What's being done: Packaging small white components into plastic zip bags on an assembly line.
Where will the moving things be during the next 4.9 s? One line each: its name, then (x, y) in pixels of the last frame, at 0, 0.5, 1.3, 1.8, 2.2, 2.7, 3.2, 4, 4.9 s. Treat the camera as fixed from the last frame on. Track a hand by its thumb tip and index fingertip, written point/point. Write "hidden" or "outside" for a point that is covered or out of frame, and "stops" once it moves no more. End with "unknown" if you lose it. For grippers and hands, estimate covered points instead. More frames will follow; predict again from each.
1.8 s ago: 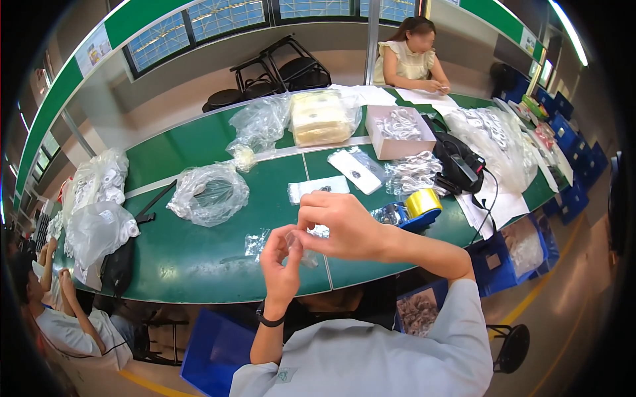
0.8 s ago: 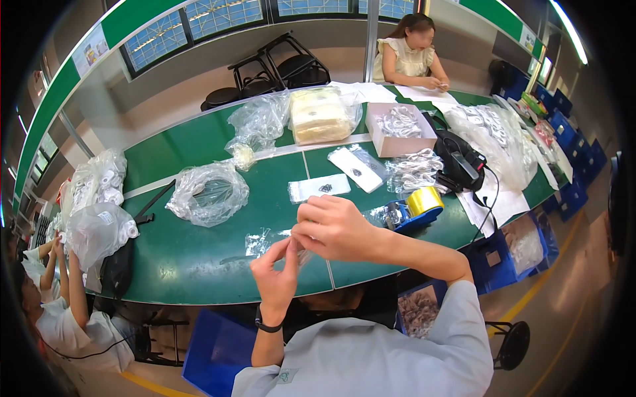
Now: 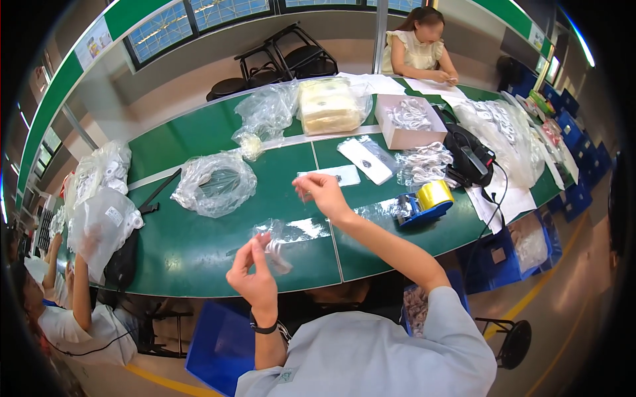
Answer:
clear bag with coiled white cable: (275, 252) (235, 264) (233, 268) (232, 269) (235, 266) (242, 259) (264, 240) (276, 245) (295, 256)
left hand: (254, 242)/(258, 235) (214, 256)/(219, 250) (215, 262)/(219, 255) (213, 262)/(217, 254) (216, 261)/(221, 255) (223, 254)/(227, 247) (244, 243)/(247, 233) (264, 248)/(262, 236) (270, 249)/(268, 248)
right hand: (300, 179)/(293, 185) (279, 211)/(276, 212) (270, 281)/(257, 249) (279, 284)/(260, 249) (274, 288)/(256, 248) (265, 270)/(255, 235) (277, 239)/(272, 227) (281, 238)/(282, 233) (302, 237)/(297, 232)

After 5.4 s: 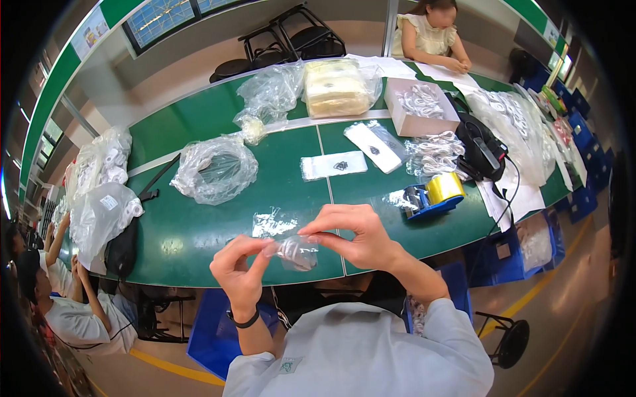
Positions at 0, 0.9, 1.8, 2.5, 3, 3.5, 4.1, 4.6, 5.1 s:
clear bag with coiled white cable: (296, 252) (297, 246) (314, 275) (301, 262) (321, 250) (338, 236) (328, 224) (331, 231) (365, 179)
left hand: (271, 246)/(267, 239) (267, 245)/(264, 237) (277, 280)/(285, 277) (282, 274)/(265, 252) (313, 243)/(313, 234) (320, 229)/(322, 220) (320, 221)/(320, 214) (321, 223)/(330, 213) (318, 220)/(314, 201)
right hand: (313, 240)/(305, 234) (322, 232)/(313, 224) (345, 258)/(324, 261) (328, 257)/(314, 252) (326, 247)/(325, 238) (348, 234)/(351, 229) (339, 238)/(344, 219) (344, 252)/(329, 247) (370, 180)/(377, 185)

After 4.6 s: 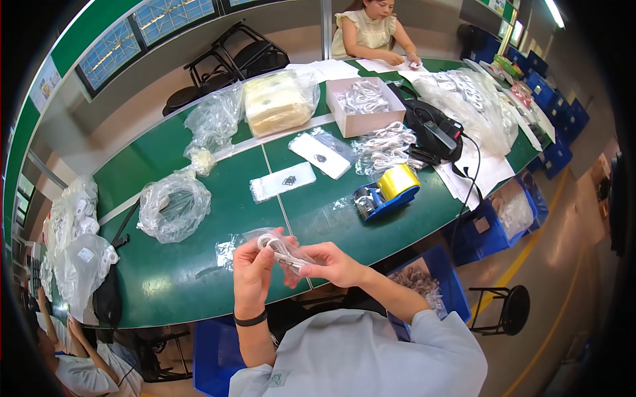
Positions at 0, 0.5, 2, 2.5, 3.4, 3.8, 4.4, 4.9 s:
clear bag with coiled white cable: (282, 251) (308, 192) hidden hidden hidden hidden hidden hidden
clear bag with coiled white cable: hidden hidden (287, 238) (260, 246) (265, 261) (283, 277) (275, 270) (226, 266)
left hand: (269, 246)/(278, 233) (270, 241)/(265, 223) (278, 227)/(272, 204) (254, 236)/(254, 230) (256, 248)/(258, 242) (280, 264)/(284, 261) (265, 255)/(270, 256) (205, 264)/(212, 260)
right hand: (299, 268)/(285, 266) (311, 193)/(322, 196) (288, 253)/(286, 240) (267, 246)/(267, 229) (270, 247)/(264, 238) (290, 261)/(290, 257) (270, 246)/(273, 245) (281, 198)/(276, 202)

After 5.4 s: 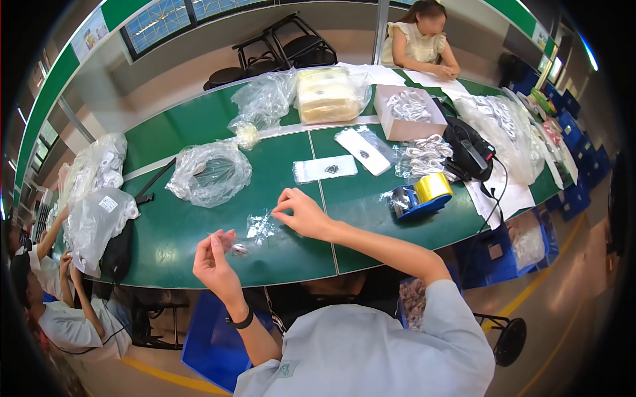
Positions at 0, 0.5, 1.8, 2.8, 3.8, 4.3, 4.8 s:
clear bag with coiled white cable: (237, 248) (236, 250) (236, 252) (233, 253) (237, 259) (246, 253) (272, 251)
left hand: (212, 236)/(220, 233) (214, 239)/(220, 237) (214, 239)/(221, 236) (211, 241)/(218, 239) (215, 245)/(222, 243) (227, 243)/(234, 239) (262, 242)/(264, 236)
right hand: (276, 217)/(278, 216) (277, 247)/(267, 222) (274, 238)/(270, 220) (271, 243)/(273, 217) (269, 242)/(267, 215) (288, 212)/(278, 201) (280, 254)/(275, 236)

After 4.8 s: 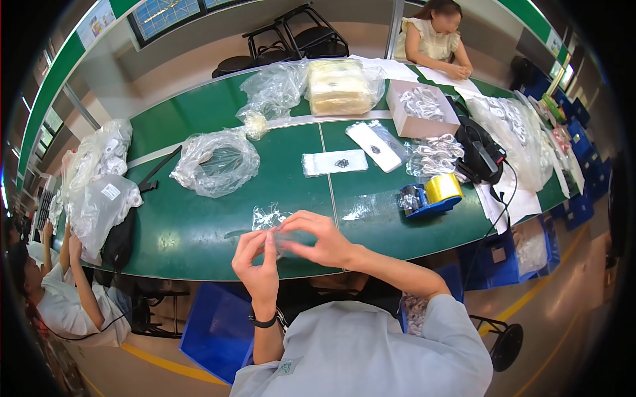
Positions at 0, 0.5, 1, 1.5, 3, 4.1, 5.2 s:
clear bag with coiled white cable: (278, 245) (296, 237) (317, 266) (323, 287) (330, 265) (352, 245) (363, 219)
left hand: (269, 235)/(271, 229) (278, 235)/(278, 229) (293, 251)/(294, 241) (299, 282)/(306, 279) (311, 241)/(317, 235) (333, 239)/(329, 240) (323, 200)/(329, 198)
right hand: (287, 249)/(282, 230) (304, 231)/(303, 226) (321, 246)/(316, 240) (347, 269)/(335, 277) (344, 239)/(341, 227) (366, 244)/(367, 241) (364, 223)/(358, 215)

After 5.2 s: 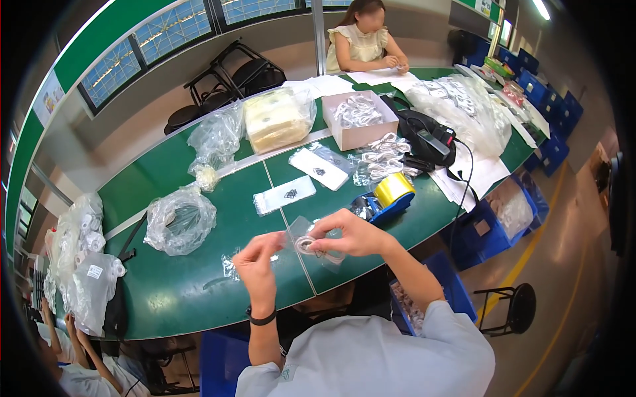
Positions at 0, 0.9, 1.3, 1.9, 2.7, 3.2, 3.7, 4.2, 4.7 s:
clear bag with coiled white cable: (314, 244) (367, 168) hidden hidden hidden hidden hidden hidden hidden
clear bag with coiled white cable: hidden hidden (367, 155) (298, 252) (280, 246) (285, 264) (285, 267) (283, 284) (249, 290)
left hand: (272, 237)/(278, 233) (222, 257)/(238, 247) (229, 258)/(243, 251) (284, 253)/(290, 232) (264, 242)/(259, 229) (270, 246)/(272, 241) (278, 257)/(276, 250) (279, 264)/(281, 262) (220, 281)/(224, 275)
right hand: (316, 248)/(309, 242) (367, 174)/(371, 166) (358, 146)/(360, 143) (289, 226)/(282, 227) (277, 241)/(280, 237) (281, 250)/(274, 244) (287, 253)/(281, 246) (282, 261)/(283, 257) (282, 201)/(275, 210)

